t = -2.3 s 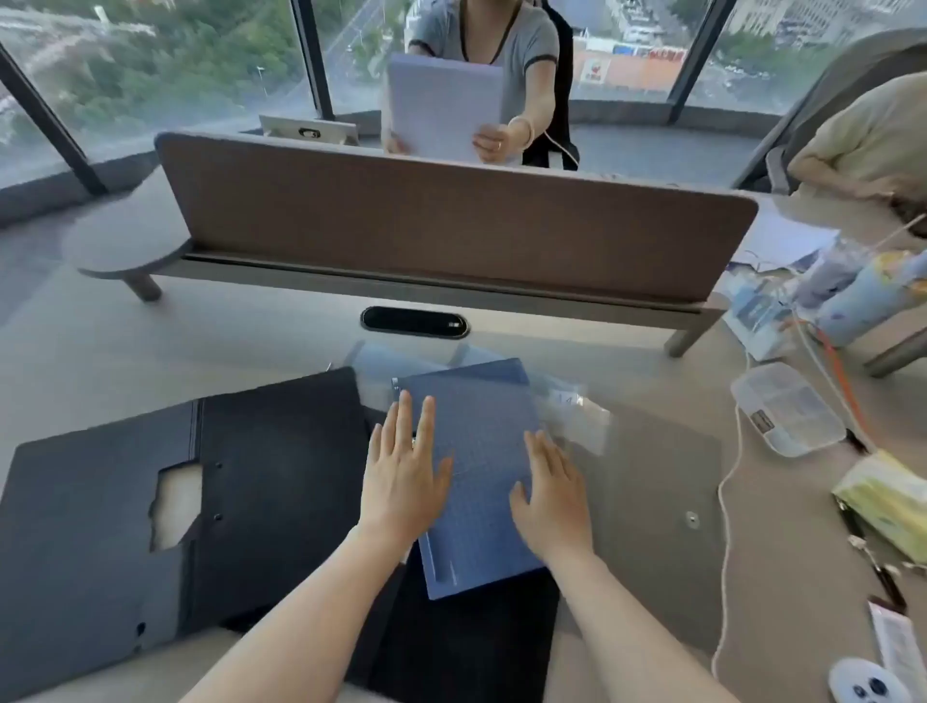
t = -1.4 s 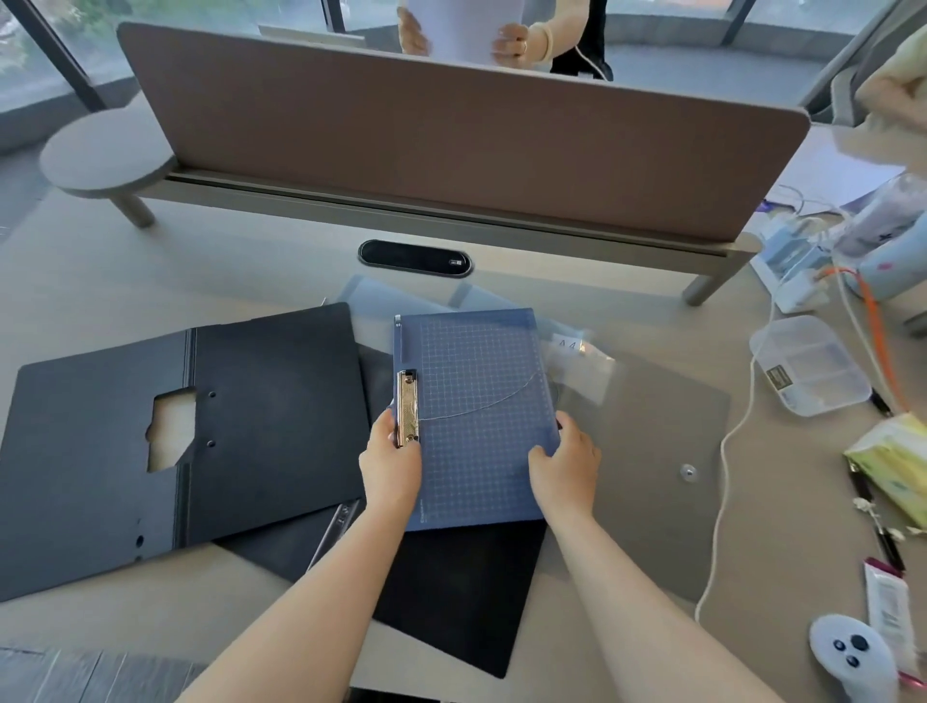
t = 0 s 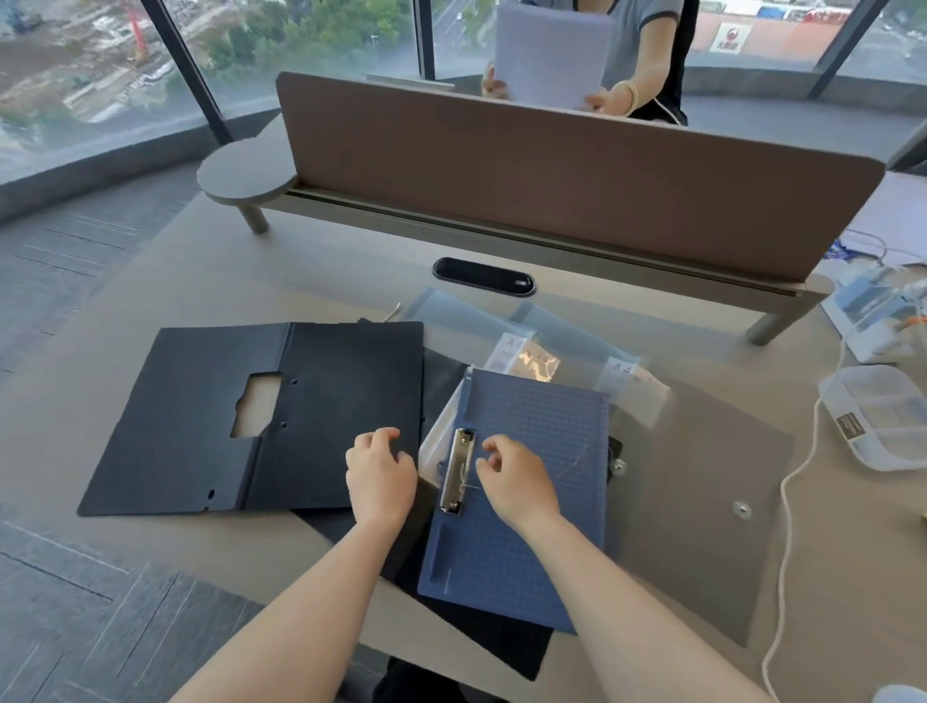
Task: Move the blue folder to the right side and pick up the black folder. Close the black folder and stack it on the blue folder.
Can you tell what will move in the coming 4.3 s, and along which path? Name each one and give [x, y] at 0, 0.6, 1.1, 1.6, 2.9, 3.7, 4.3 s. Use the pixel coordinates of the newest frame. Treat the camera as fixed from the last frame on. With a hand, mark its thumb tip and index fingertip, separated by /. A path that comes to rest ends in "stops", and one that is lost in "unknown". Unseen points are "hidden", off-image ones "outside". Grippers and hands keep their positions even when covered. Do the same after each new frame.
black folder with cutout: [271, 420] [267, 418] [267, 419] [273, 411] [366, 364] [504, 488] [518, 494]
left hand: [397, 453]/[395, 432] [303, 419]/[282, 393] [281, 408]/[268, 393] [260, 397]/[261, 387] [289, 341]/[302, 325] [441, 457]/[440, 424] [448, 469]/[450, 443]
right hand: [481, 454]/[480, 442] [395, 414]/[415, 396] [401, 413]/[406, 415] [392, 373]/[388, 363] [453, 343]/[448, 331] [578, 487]/[576, 482] [585, 490]/[594, 486]

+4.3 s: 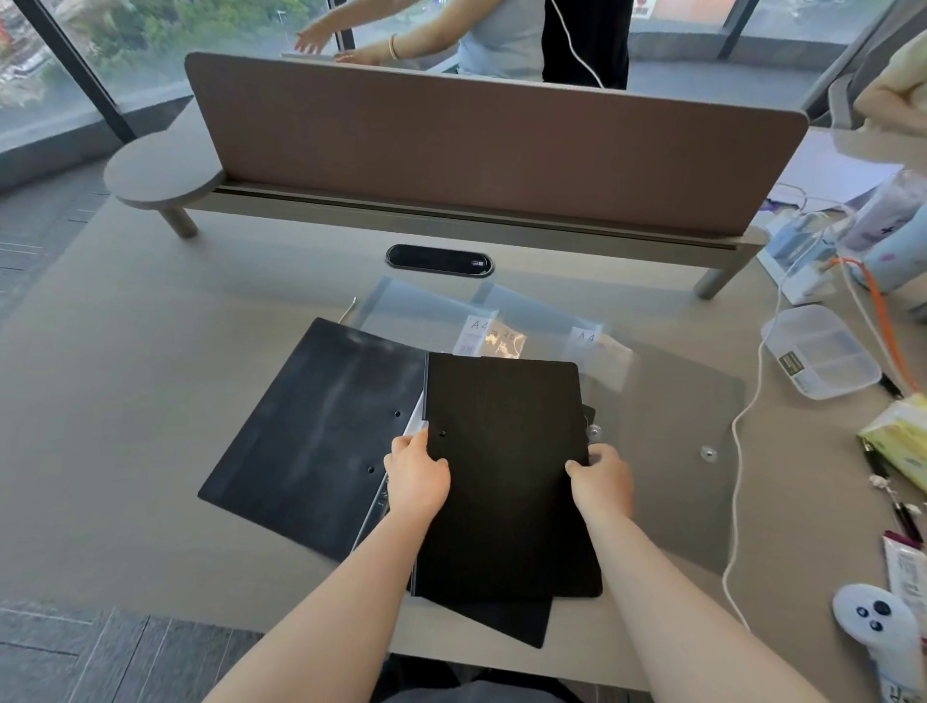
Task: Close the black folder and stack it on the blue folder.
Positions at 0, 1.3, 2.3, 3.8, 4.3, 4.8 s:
black folder with cutout: [507, 475] [528, 485] stops
black folder with white spine label: [365, 464] [395, 465] [394, 453] [376, 339] [404, 331] [461, 366]
left hand: [435, 462]/[433, 435] [431, 381]/[445, 353] [440, 349]/[426, 351] [336, 158]/[284, 168] [363, 133]/[318, 146] [410, 187]/[409, 196]
right hand: [571, 461]/[579, 456] [604, 465]/[611, 466] [527, 433]/[538, 406] [460, 316]/[467, 304] [494, 316]/[488, 307] [548, 355]/[543, 344]

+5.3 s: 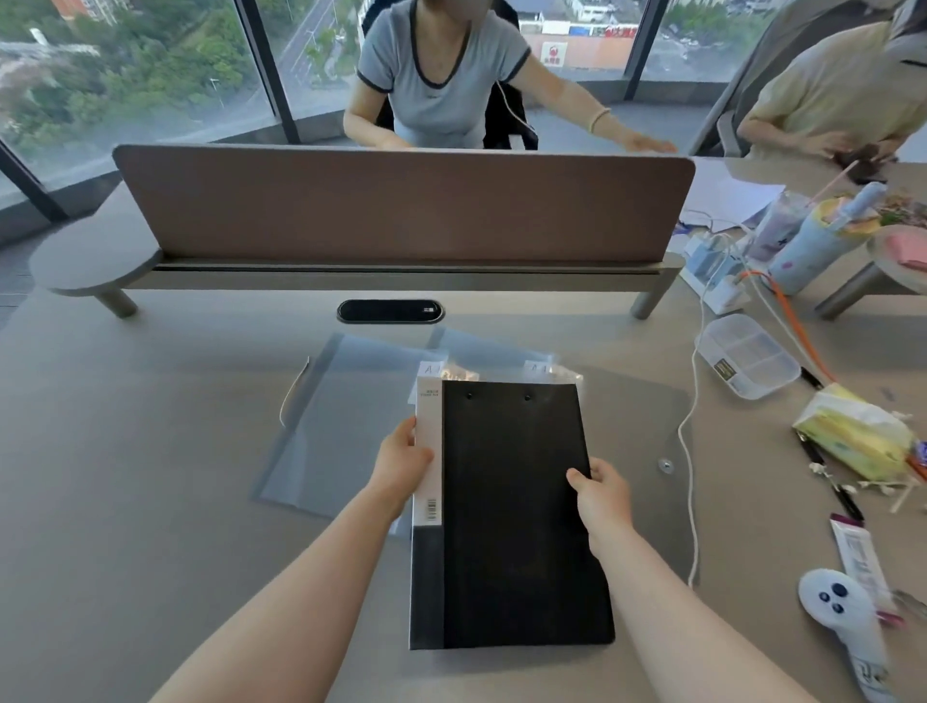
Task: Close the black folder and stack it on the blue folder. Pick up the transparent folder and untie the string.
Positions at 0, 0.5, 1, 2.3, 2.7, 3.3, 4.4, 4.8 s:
black folder with white spine label: [507, 510] [515, 520] [512, 521] [305, 537] [227, 562] [226, 565] [208, 567] [208, 567]
transparent folder with string: [362, 435] [362, 435] [362, 435] [362, 435] [362, 435] [362, 435] [391, 435] [395, 429]
left hand: [426, 449]/[434, 419] [444, 453]/[431, 428] [440, 467]/[439, 496] [217, 507]/[218, 530] [139, 538]/[140, 564] [127, 540]/[138, 567] [383, 437]/[378, 413] [411, 427]/[404, 402]
right hand: [573, 473]/[569, 462] [577, 486]/[574, 478] [580, 491]/[582, 498] [371, 480]/[366, 469] [305, 500]/[293, 485] [297, 499]/[294, 494] [427, 379]/[436, 361] [440, 358]/[453, 340]

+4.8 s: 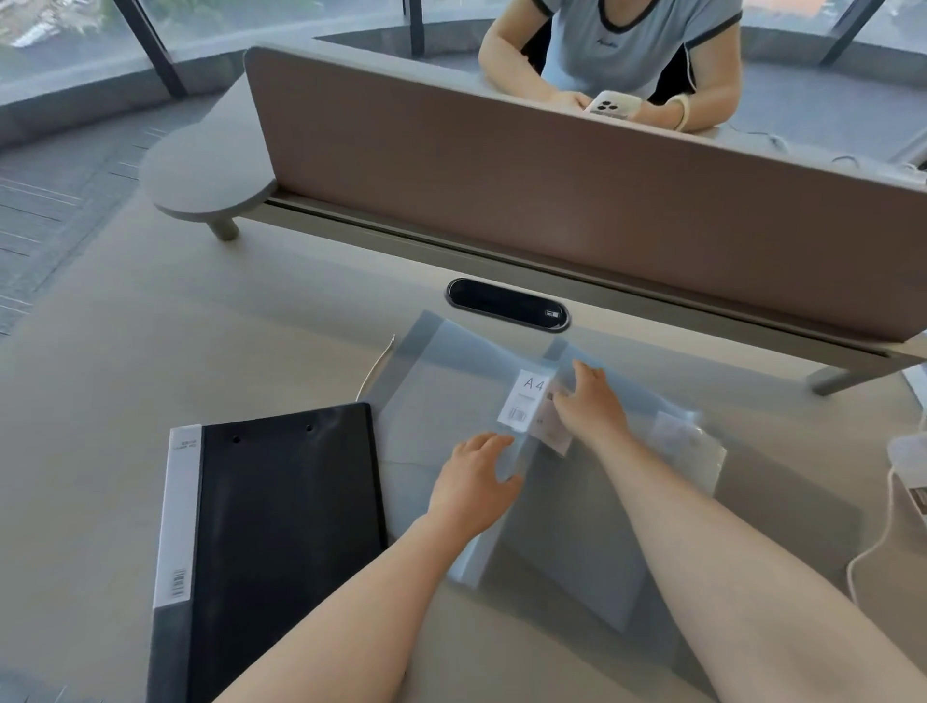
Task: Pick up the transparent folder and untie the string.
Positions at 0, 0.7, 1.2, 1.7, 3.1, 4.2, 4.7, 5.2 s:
transparent folder with string: [500, 478] [512, 492] [583, 563] [601, 571] [397, 596] [398, 569] stops
left hand: [513, 471]/[507, 431] [568, 458]/[532, 391] [610, 480]/[593, 411] [553, 471]/[545, 485] [346, 542]/[338, 538] [430, 601]/[436, 528] stops
right hand: [561, 387]/[578, 365] [588, 366]/[602, 356] [650, 385]/[677, 368] [733, 360]/[783, 310] [496, 592]/[522, 604] [473, 534]/[481, 523] [457, 572]/[460, 572] [497, 539]/[483, 532]

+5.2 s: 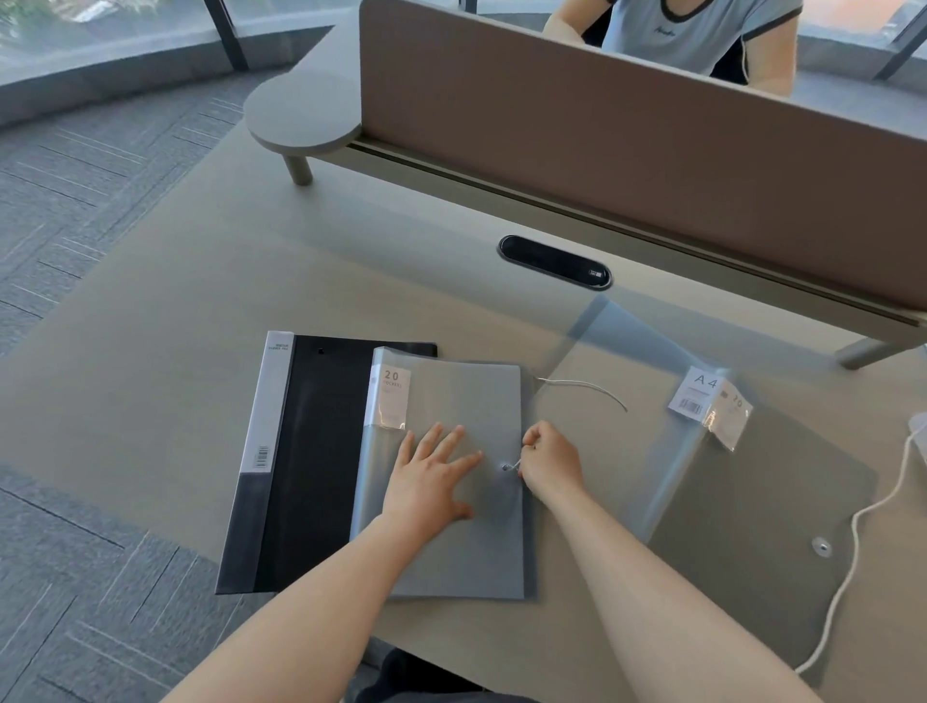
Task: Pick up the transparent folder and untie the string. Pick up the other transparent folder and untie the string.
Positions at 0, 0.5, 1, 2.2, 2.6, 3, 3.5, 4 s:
transparent folder with string: [445, 475] [445, 475] [434, 474] [343, 445] stops
transparent folder with string: [684, 467] [684, 467] [684, 467] [684, 467] [667, 458] [664, 460] [654, 462] [651, 455]
left hand: [472, 504]/[480, 444] [435, 460]/[405, 400] [384, 419]/[361, 418] [463, 393]/[460, 384] [633, 442]/[620, 417] [698, 468]/[681, 409] [692, 466]/[677, 404] [708, 457]/[685, 396]
right hand: [534, 456]/[522, 449] [556, 447]/[546, 445] [531, 466]/[527, 469] [573, 425]/[564, 417] [709, 435]/[698, 408] [733, 402]/[730, 379] [736, 388]/[735, 370] [744, 355]/[741, 342]

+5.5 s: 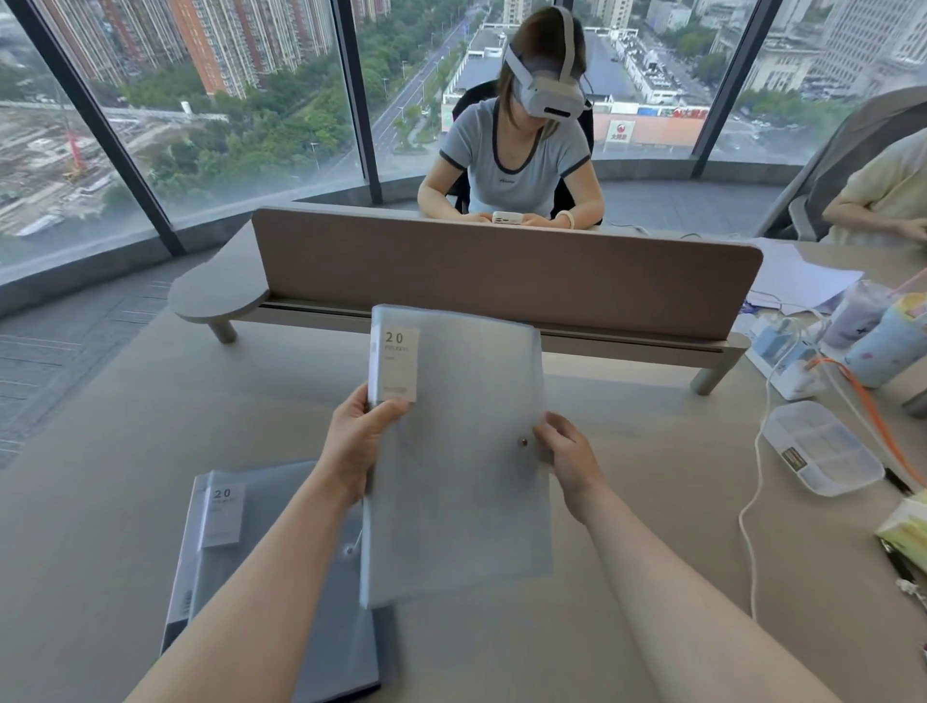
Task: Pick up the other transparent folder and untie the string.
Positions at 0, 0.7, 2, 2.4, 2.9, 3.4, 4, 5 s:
transparent folder with string: [456, 452] [447, 550] [457, 570] [457, 567] [455, 569] [458, 567] [456, 570] [481, 568]
left hand: [410, 406]/[410, 391] [395, 504]/[390, 496] [477, 591]/[479, 526] [476, 591]/[479, 528] [476, 593]/[478, 528] [477, 593]/[479, 528] [452, 567]/[435, 512] [432, 506]/[424, 500]
right hand: [534, 430]/[528, 426] [517, 532]/[524, 543] [549, 551]/[556, 564] [504, 526]/[510, 535] [515, 567]/[519, 588] [529, 536]/[535, 552] [536, 526]/[535, 528] [556, 529]/[551, 534]

